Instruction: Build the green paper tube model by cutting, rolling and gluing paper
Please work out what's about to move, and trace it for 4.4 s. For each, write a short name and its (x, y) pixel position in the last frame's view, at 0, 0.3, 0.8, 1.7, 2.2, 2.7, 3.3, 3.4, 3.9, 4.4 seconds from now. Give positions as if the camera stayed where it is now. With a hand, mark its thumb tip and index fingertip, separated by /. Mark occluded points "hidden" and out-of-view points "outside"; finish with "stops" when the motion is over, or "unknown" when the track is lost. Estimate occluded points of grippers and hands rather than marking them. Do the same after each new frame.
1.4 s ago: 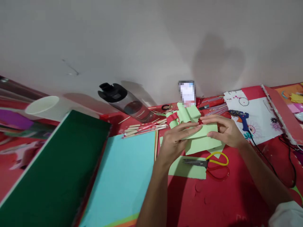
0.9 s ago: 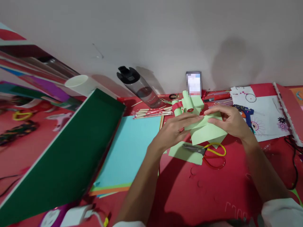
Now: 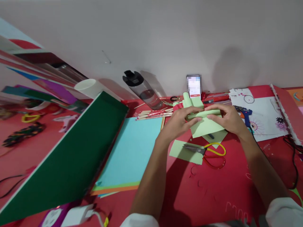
light green paper sheet: (205, 122) (205, 120) (204, 120) (202, 119) (201, 114) (201, 113) (202, 115) (203, 116) (208, 114) (207, 116)
left hand: (202, 118)/(205, 112) (201, 117)/(205, 111) (200, 115)/(204, 113) (204, 114)/(205, 114) (199, 114)/(199, 110) (199, 112)/(199, 110) (200, 118)/(199, 112) (201, 119)/(200, 113) (192, 114)/(195, 111) (195, 117)/(194, 121)
right hand: (207, 116)/(204, 111) (207, 114)/(205, 111) (204, 116)/(203, 112) (209, 114)/(204, 118) (207, 112)/(205, 106) (209, 115)/(206, 106) (211, 116)/(207, 107) (211, 117)/(208, 109) (214, 116)/(212, 109) (213, 117)/(212, 111)

